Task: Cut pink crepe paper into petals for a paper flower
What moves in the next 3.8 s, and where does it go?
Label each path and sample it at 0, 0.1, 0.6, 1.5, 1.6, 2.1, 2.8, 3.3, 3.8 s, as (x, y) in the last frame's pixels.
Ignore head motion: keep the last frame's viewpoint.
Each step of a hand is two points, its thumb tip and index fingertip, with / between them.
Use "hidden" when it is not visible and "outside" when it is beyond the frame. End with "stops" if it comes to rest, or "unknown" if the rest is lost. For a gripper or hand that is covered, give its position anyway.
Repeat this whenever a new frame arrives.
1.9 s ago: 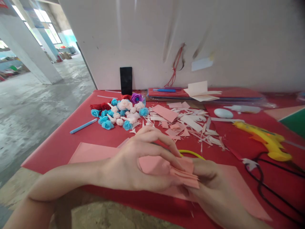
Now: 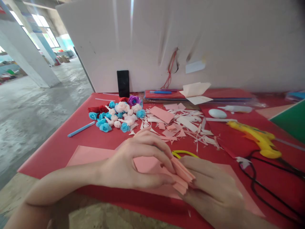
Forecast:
folded pink paper: (180, 174) (180, 173) (182, 168) (175, 166) (174, 165) (170, 165) stops
left hand: (179, 183)/(174, 175) (178, 181)/(174, 174) (174, 175)/(177, 172) (171, 175)/(188, 174) (171, 174)/(192, 172) (167, 172)/(184, 168) (168, 167)/(182, 163) (167, 164)/(183, 162) (163, 165)/(182, 161)
right hand: (172, 171)/(173, 186) (172, 170)/(178, 192) (171, 165)/(178, 190) (165, 167)/(174, 195) (165, 166)/(173, 194) (167, 162)/(172, 187) (168, 163)/(173, 188) (168, 161)/(173, 188) (168, 162)/(160, 179)

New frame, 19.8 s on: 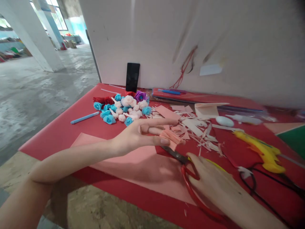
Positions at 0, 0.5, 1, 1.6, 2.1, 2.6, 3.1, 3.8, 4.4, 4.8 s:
folded pink paper: (171, 138) (175, 149) (175, 153) (178, 157) (191, 173) (190, 173) (180, 156) (176, 155) (177, 157) (171, 152)
left hand: (170, 142)/(180, 121) (177, 153)/(186, 133) (178, 158)/(186, 140) (178, 160)/(189, 136) (183, 165)/(194, 175) unknown

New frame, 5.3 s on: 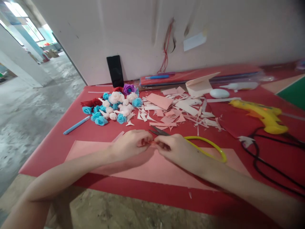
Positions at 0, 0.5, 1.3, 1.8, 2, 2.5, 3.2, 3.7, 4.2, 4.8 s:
folded pink paper: (152, 143) (153, 144) (151, 138) (155, 135) (155, 160) (157, 172) (129, 163) (128, 163) (126, 167) (124, 160)
small pink paper piece: hidden hidden hidden (126, 129) (121, 139) (120, 138) (119, 137) (116, 137) (107, 137) (100, 138)
left hand: (148, 144)/(150, 145) (149, 147)/(149, 145) (152, 140)/(148, 141) (135, 129)/(135, 132) (119, 138)/(126, 139) (112, 151)/(122, 144) (112, 148)/(122, 145) (109, 146)/(120, 144) (98, 146)/(111, 141) (99, 148)/(106, 140)
right hand: (159, 144)/(158, 150) (157, 145)/(158, 150) (155, 137)/(155, 140) (158, 134)/(155, 134) (154, 153)/(152, 155) (156, 163)/(155, 171) (133, 156)/(130, 165) (133, 157)/(130, 165) (129, 162)/(126, 167) (126, 152)/(124, 157)

